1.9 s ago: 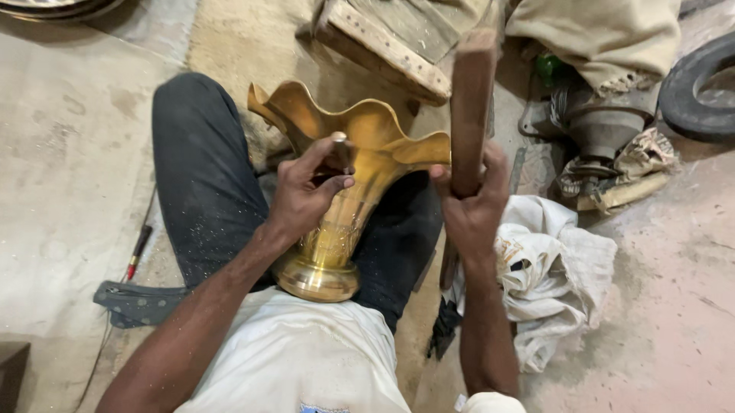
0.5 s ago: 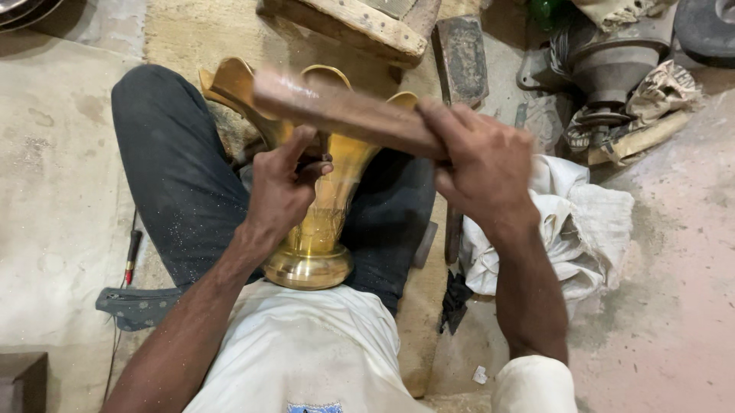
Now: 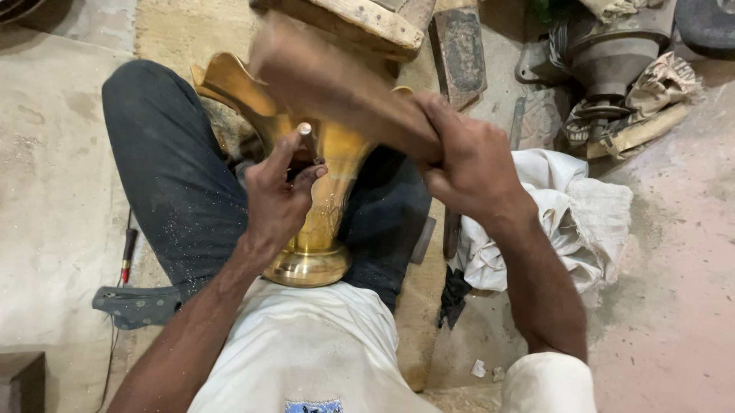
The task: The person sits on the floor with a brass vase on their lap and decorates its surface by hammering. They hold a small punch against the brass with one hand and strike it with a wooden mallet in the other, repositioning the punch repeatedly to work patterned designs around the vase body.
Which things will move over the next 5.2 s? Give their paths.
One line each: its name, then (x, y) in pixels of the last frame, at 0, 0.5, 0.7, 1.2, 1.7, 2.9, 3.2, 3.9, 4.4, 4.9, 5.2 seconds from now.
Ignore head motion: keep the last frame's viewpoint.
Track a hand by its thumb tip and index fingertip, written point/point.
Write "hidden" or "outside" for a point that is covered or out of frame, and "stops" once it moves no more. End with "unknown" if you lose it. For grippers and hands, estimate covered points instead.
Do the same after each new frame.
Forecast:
wooden mallet stick: (362, 106) (349, 120) (347, 113) (334, 144) (339, 174) (387, 124) (374, 123) (333, 160) (357, 133) (428, 149) (453, 160)
small metal punch: (308, 143) (304, 153) (305, 163) (301, 180) hidden (326, 143) (320, 150) hidden hidden (361, 148) (375, 147)
left hand: (322, 167)/(310, 134) (325, 169)/(307, 143) (325, 175)/(306, 152) (328, 181)/(310, 174) (321, 185)/(306, 178) (329, 156)/(327, 131) (330, 160)/(317, 146) (311, 171)/(307, 163) (328, 158)/(314, 148) (332, 156)/(371, 130) (333, 164)/(385, 140)
right hand: (436, 156)/(416, 103) (434, 155)/(410, 116) (426, 152)/(404, 111) (413, 162)/(393, 129) (414, 172)/(396, 139) (443, 144)/(445, 115) (436, 145)/(440, 109) (409, 146)/(401, 112) (434, 142)/(434, 119) (452, 184)/(463, 156) (446, 195)/(465, 170)

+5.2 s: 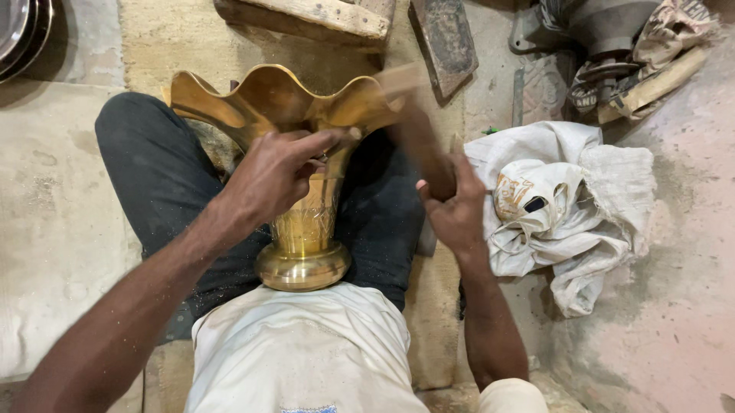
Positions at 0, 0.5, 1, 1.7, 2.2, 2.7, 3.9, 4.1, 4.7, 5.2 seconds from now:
wooden mallet stick: (425, 147) (422, 171) (364, 132) (356, 125) (358, 111) (373, 145) (343, 173) (383, 154) (393, 146) (334, 118)
small metal punch: (339, 145) (292, 128) (286, 160) (296, 149) (298, 148) (296, 163) (237, 162) (226, 162) (268, 147) (264, 167)
left hand: (301, 168)/(347, 136) (305, 156)/(301, 118) (301, 164)/(283, 143) (304, 166)/(296, 138) (304, 171)/(298, 134) (303, 170)/(293, 152) (303, 192)/(296, 183) (258, 169)/(234, 148) (279, 183)/(273, 140) (266, 188)/(265, 150)
right hand: (424, 184)/(438, 155) (405, 203)/(427, 189) (416, 139)/(408, 116) (411, 154)/(401, 116) (425, 166)/(410, 131) (418, 163)/(406, 125) (419, 183)/(403, 145) (441, 178)/(427, 145) (378, 202)/(410, 167) (382, 170)/(366, 130)

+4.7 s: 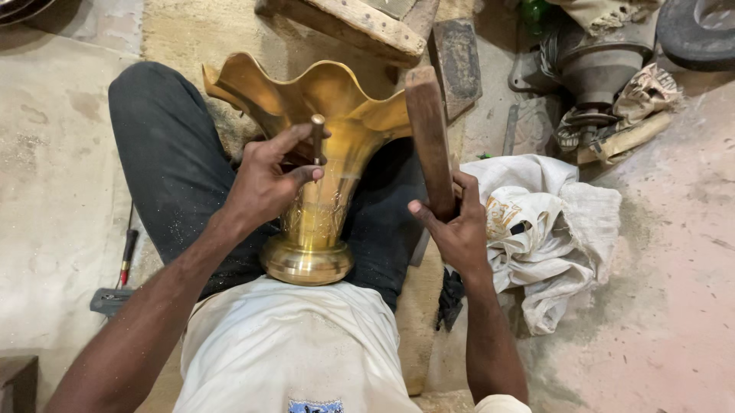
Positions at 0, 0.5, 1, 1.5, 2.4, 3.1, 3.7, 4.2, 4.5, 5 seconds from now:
wooden mallet stick: (433, 155) (386, 121) (360, 131) (350, 132) (362, 133) (355, 135) (339, 138) (378, 162) (409, 176) (437, 176)
small metal punch: (318, 139) (312, 157) (282, 161) (287, 164) (291, 164) (296, 165) (306, 170) (321, 179) (335, 170) (379, 164)
left hand: (322, 174)/(323, 133) (308, 177)/(319, 140) (294, 175)/(273, 134) (296, 181)/(281, 145) (305, 181)/(289, 143) (310, 186)/(298, 162) (315, 191)/(304, 155) (321, 195)/(322, 158) (341, 181)/(346, 150) (353, 183)/(382, 153)
right hand: (412, 204)/(444, 176) (422, 175)/(416, 136) (404, 134)/(386, 105) (405, 152)/(384, 114) (422, 147)/(420, 129) (434, 168)/(417, 144) (416, 173)/(403, 138) (438, 184)/(429, 155) (436, 212)/(444, 185) (436, 220)/(456, 189)

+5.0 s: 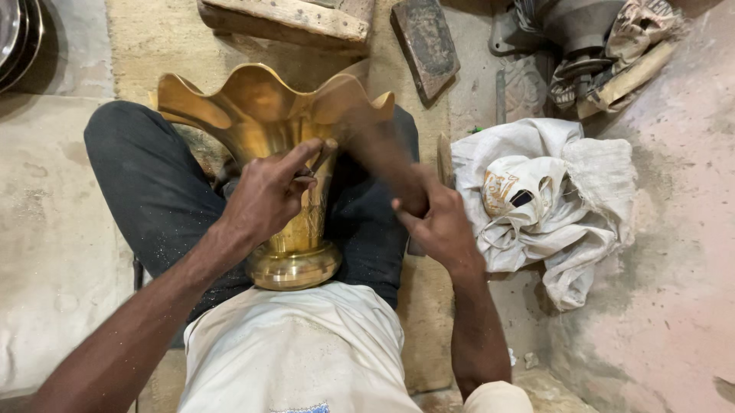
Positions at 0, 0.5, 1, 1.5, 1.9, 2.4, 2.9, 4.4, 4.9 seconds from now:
wooden mallet stick: (388, 158) (387, 177) (405, 174) (407, 171) (408, 176) (362, 179) (344, 114) (300, 138) (335, 127)
small metal punch: (323, 157) (336, 171) (332, 170) (327, 174) (318, 178) (306, 182) (252, 149) (247, 167) (285, 153)
left hand: (301, 180)/(322, 145) (314, 187)/(340, 155) (303, 189)/(334, 155) (298, 195)/(327, 164) (296, 198)/(319, 167) (288, 198)/(310, 173) (262, 171)/(253, 125) (261, 181)/(238, 143) (285, 173)/(284, 135)
right hand: (396, 204)/(410, 168) (392, 219)/(411, 185) (394, 219)/(416, 187) (395, 227)/(407, 190) (388, 220)/(405, 187) (392, 216)/(398, 181) (379, 156)/(378, 113) (360, 152)/(335, 116) (360, 174)/(366, 139)

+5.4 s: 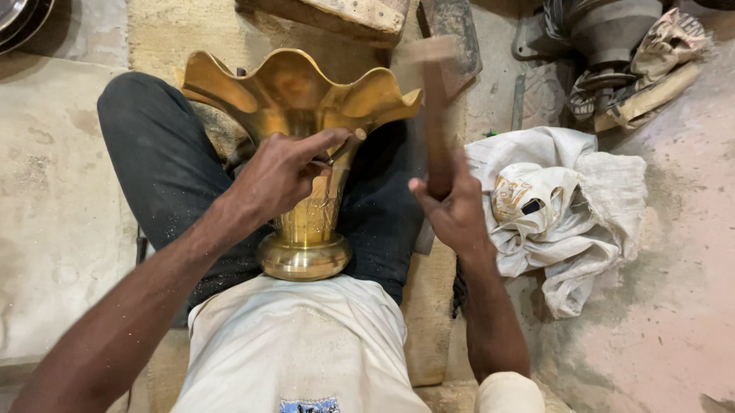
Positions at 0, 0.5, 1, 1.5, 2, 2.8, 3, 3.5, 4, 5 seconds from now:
wooden mallet stick: (436, 132) (398, 164) (393, 167) (369, 98) (327, 107) (386, 103) (399, 123) (430, 134) (410, 155) (369, 124)
small metal punch: (347, 147) (342, 158) (333, 164) (269, 139) (260, 144) (311, 144) (322, 144) (344, 146) (341, 154) (309, 133)
left hand: (316, 166)/(347, 134) (317, 176)/(351, 145) (310, 168)/(341, 150) (281, 156)/(267, 112) (282, 164)/(254, 127) (308, 167)/(308, 128) (312, 160)/(324, 122) (311, 167)/(345, 131) (309, 175)/(340, 146) (292, 150)/(307, 111)
right hand: (419, 185)/(433, 158) (416, 198)/(430, 168) (411, 196)/(426, 166) (402, 134)/(406, 94) (394, 122)/(383, 82) (403, 147)/(429, 114) (412, 159)/(441, 129) (426, 180)/(442, 155) (410, 205)/(424, 175) (414, 165)/(410, 125)

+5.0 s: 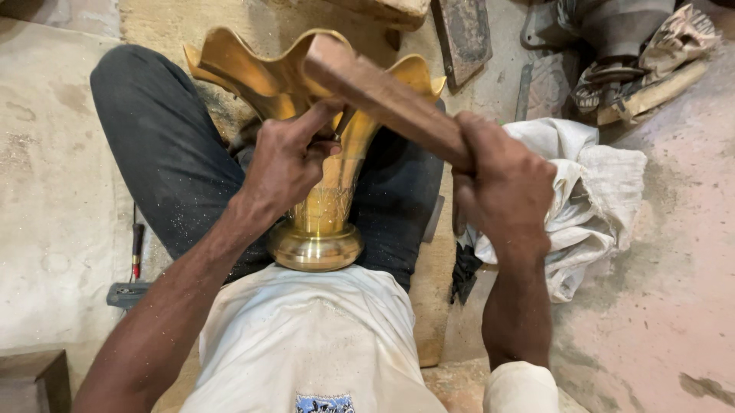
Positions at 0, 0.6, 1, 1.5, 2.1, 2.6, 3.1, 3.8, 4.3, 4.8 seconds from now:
wooden mallet stick: (411, 115) (427, 159) (422, 217) (463, 215) (436, 111) (429, 110) (438, 84) (437, 129) (406, 130) (448, 144)
small metal punch: (343, 122) (358, 139) (374, 179) (379, 168) (331, 125) (317, 121) (326, 120) (299, 164) (295, 174) (364, 133)
left hand: (323, 139)/(345, 98) (327, 150)/(365, 127) (336, 161)/(394, 166) (341, 163)/(395, 158) (320, 146)/(332, 110) (323, 141)/(317, 103) (321, 141)/(325, 97) (321, 155)/(300, 150) (327, 154)/(311, 142) (341, 148)/(370, 115)
right hand: (454, 159)/(457, 118) (445, 201)/(467, 170) (414, 232)/(442, 218) (423, 221)/(451, 209) (461, 162)/(468, 120) (470, 141)/(472, 97) (478, 117)/(478, 83) (456, 134)/(458, 105) (457, 124)/(459, 94) (490, 183)/(491, 152)

